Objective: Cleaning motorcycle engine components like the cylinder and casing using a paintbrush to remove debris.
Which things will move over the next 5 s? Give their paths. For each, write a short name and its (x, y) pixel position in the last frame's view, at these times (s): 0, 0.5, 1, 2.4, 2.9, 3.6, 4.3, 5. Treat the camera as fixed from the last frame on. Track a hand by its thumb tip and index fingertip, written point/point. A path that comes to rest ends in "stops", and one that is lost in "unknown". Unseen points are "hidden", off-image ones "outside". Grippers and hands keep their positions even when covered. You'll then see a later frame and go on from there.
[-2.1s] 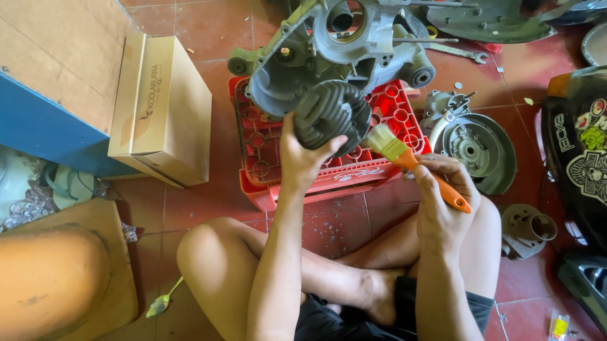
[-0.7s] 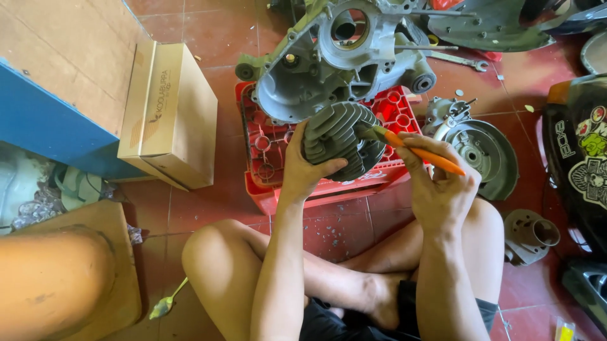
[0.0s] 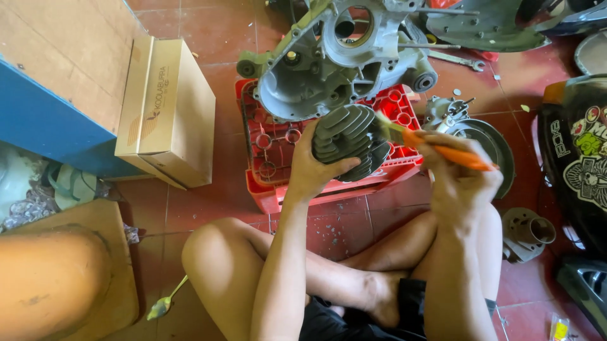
orange-handled paintbrush: (434, 146) (473, 166) (377, 172) (498, 186) (557, 247) (529, 264) (519, 271) (543, 197)
round finned cylinder head: (350, 142) (366, 159) (327, 157) (265, 154) stops
brown finned cylinder barrel: (526, 233) (526, 233) (526, 233) (526, 233) (526, 233) (512, 228) (552, 235) (510, 144)
left hand: (356, 166)/(337, 120) (361, 176)/(346, 131) (310, 135)/(302, 125) (410, 148)/(413, 136) (538, 212)/(508, 198) (509, 218)/(486, 208) (535, 217)/(534, 207) (466, 166)/(454, 118)
right hand: (419, 146)/(429, 137) (462, 165)/(461, 139) (332, 199)/(357, 135) (465, 185)/(465, 170) (536, 229)/(543, 239) (534, 238)/(532, 243) (554, 259)/(552, 254) (469, 201)/(500, 183)

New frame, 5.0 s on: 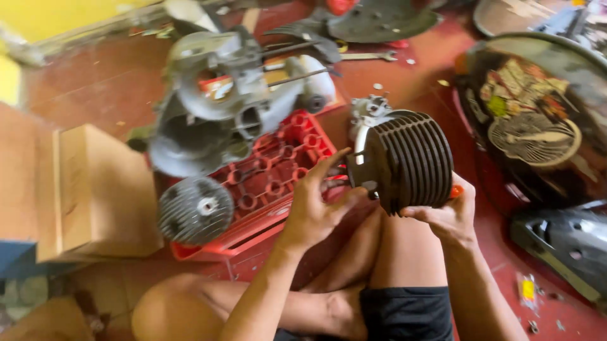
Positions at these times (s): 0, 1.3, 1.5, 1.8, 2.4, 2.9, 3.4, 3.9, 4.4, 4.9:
orange-handled paintbrush: (455, 192) (308, 187) (329, 184) (420, 175) (340, 225) (299, 262) (369, 177) (360, 172) (353, 166) (322, 241)
brown finned cylinder barrel: (403, 162) (264, 185) (273, 184) (273, 184) (276, 180) (281, 176) (280, 175) (282, 173) stops
left hand: (370, 195)/(349, 149) (299, 216)/(249, 167) (302, 215)/(252, 166) (299, 219)/(247, 169) (265, 198)/(246, 161) (263, 192)/(244, 163) (262, 192)/(243, 163) (259, 191)/(240, 163) stops
right hand: (397, 214)/(418, 189) (307, 209)/(290, 177) (307, 205)/(292, 164) (483, 164)/(408, 165) (334, 233)/(332, 223) (290, 263)/(284, 254) (365, 175)/(366, 170) (350, 173)/(354, 170) (334, 171)/(341, 168) (311, 243)/(310, 240)

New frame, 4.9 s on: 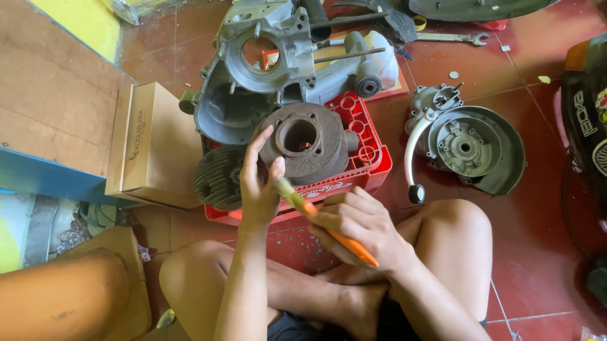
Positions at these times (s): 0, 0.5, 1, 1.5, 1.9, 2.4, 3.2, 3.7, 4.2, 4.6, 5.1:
orange-handled paintbrush: (324, 222) (371, 176) (340, 209) (353, 207) (336, 224) (398, 189) (394, 173) (409, 158) (334, 219) (376, 198) (304, 100)
left hand: (281, 160)/(271, 128) (284, 160)/(274, 130) (282, 159)/(273, 131) (283, 158)/(274, 129) (285, 158)/(276, 128) (286, 156)/(276, 128) (283, 156)/(275, 128) (284, 157)/(275, 128) (281, 153)/(280, 126) (284, 153)/(281, 126) (309, 179)/(260, 125)
right hand: (312, 221)/(312, 217) (360, 177)/(358, 180) (333, 216)/(328, 210) (337, 208)/(340, 202) (329, 228)/(327, 227) (392, 190)/(394, 185) (390, 174)/(392, 168) (402, 160)/(407, 154) (323, 210)/(327, 208) (368, 191)/(372, 199) (296, 116)/(300, 106)

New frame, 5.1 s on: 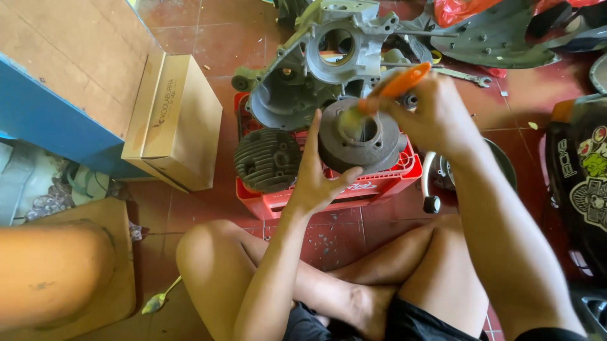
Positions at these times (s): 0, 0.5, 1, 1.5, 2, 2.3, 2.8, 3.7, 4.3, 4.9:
orange-handled paintbrush: (381, 96) (332, 125) (401, 131) (489, 110) (445, 174) (453, 198) (446, 183) (452, 198) (430, 192) (411, 180)
brown finned cylinder barrel: (359, 136) (358, 144) (354, 138) (364, 139) (377, 160) (393, 174) (393, 157) (402, 168) (393, 161) (385, 150)
left hand: (359, 171)/(320, 113) (363, 183)/(332, 122) (363, 179)/(318, 121) (344, 139)/(332, 128) (368, 165)/(335, 143) (396, 200)/(363, 150) (385, 190)/(382, 139) (373, 197)/(396, 137) (365, 186)/(375, 139) (364, 186)/(377, 109)
right hand: (370, 109)/(373, 101) (334, 140)/(324, 136) (407, 145)/(389, 137) (474, 96)/(472, 112) (418, 182)/(424, 161) (422, 192)/(428, 173) (409, 184)/(430, 157) (429, 197)/(463, 159) (405, 187)/(422, 150) (398, 178)/(397, 134)

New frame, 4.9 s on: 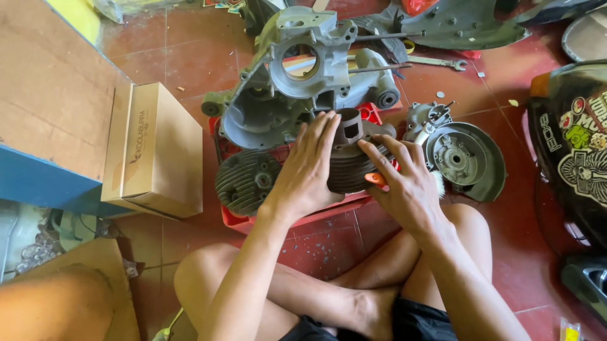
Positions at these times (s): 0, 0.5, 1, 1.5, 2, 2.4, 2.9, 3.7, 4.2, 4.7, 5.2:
orange-handled paintbrush: (383, 181) (447, 182) (425, 162) (418, 175) (414, 201) (424, 183) (450, 150) (451, 133) (441, 135) (399, 159) (405, 151)
brown finned cylinder barrel: (353, 153) (351, 148) (352, 150) (350, 152) (350, 150) (351, 149) (352, 151) (354, 155) (358, 165) (353, 166) (351, 161)
left hand: (338, 191)/(337, 114) (339, 191)/(335, 113) (339, 189)/(336, 111) (337, 188)/(335, 115) (338, 187)/(333, 109) (338, 189)/(333, 110) (338, 191)/(334, 112) (337, 195)/(338, 122) (333, 203)/(347, 143) (373, 213)/(344, 132) (365, 167)/(336, 124)
right hand: (371, 179)/(361, 137) (438, 175)/(437, 172) (417, 166)/(416, 151) (407, 172)/(406, 166) (404, 206)/(408, 194) (409, 183)/(415, 173) (450, 146)/(446, 139) (434, 132)/(436, 124) (429, 137)/(429, 121) (380, 176)/(394, 152) (387, 165)/(400, 142)

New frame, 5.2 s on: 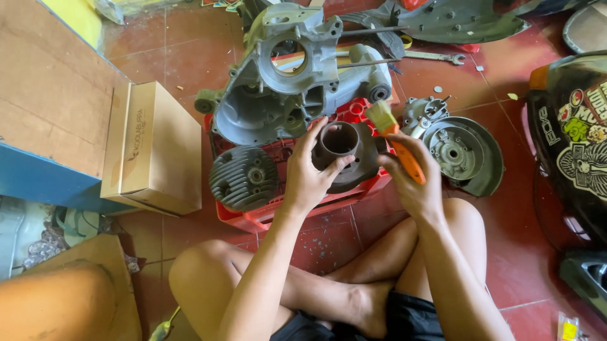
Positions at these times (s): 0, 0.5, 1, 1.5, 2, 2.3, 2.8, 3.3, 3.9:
orange-handled paintbrush: (397, 143) (388, 193) (374, 218) (324, 238) (368, 227) (352, 227) (349, 227) (436, 195) (385, 220)
left hand: (357, 159)/(328, 117) (311, 152)/(322, 129) (308, 158)/(321, 133) (307, 157)/(320, 133) (310, 153)/(323, 130) stops
right hand: (380, 158)/(392, 134) (384, 197)/(386, 182) (368, 218)/(364, 207) (317, 239)/(314, 229) (357, 227)/(358, 221) (343, 228)/(343, 225) (339, 234)/(341, 221) (430, 197)/(439, 188) (373, 226)/(375, 217)

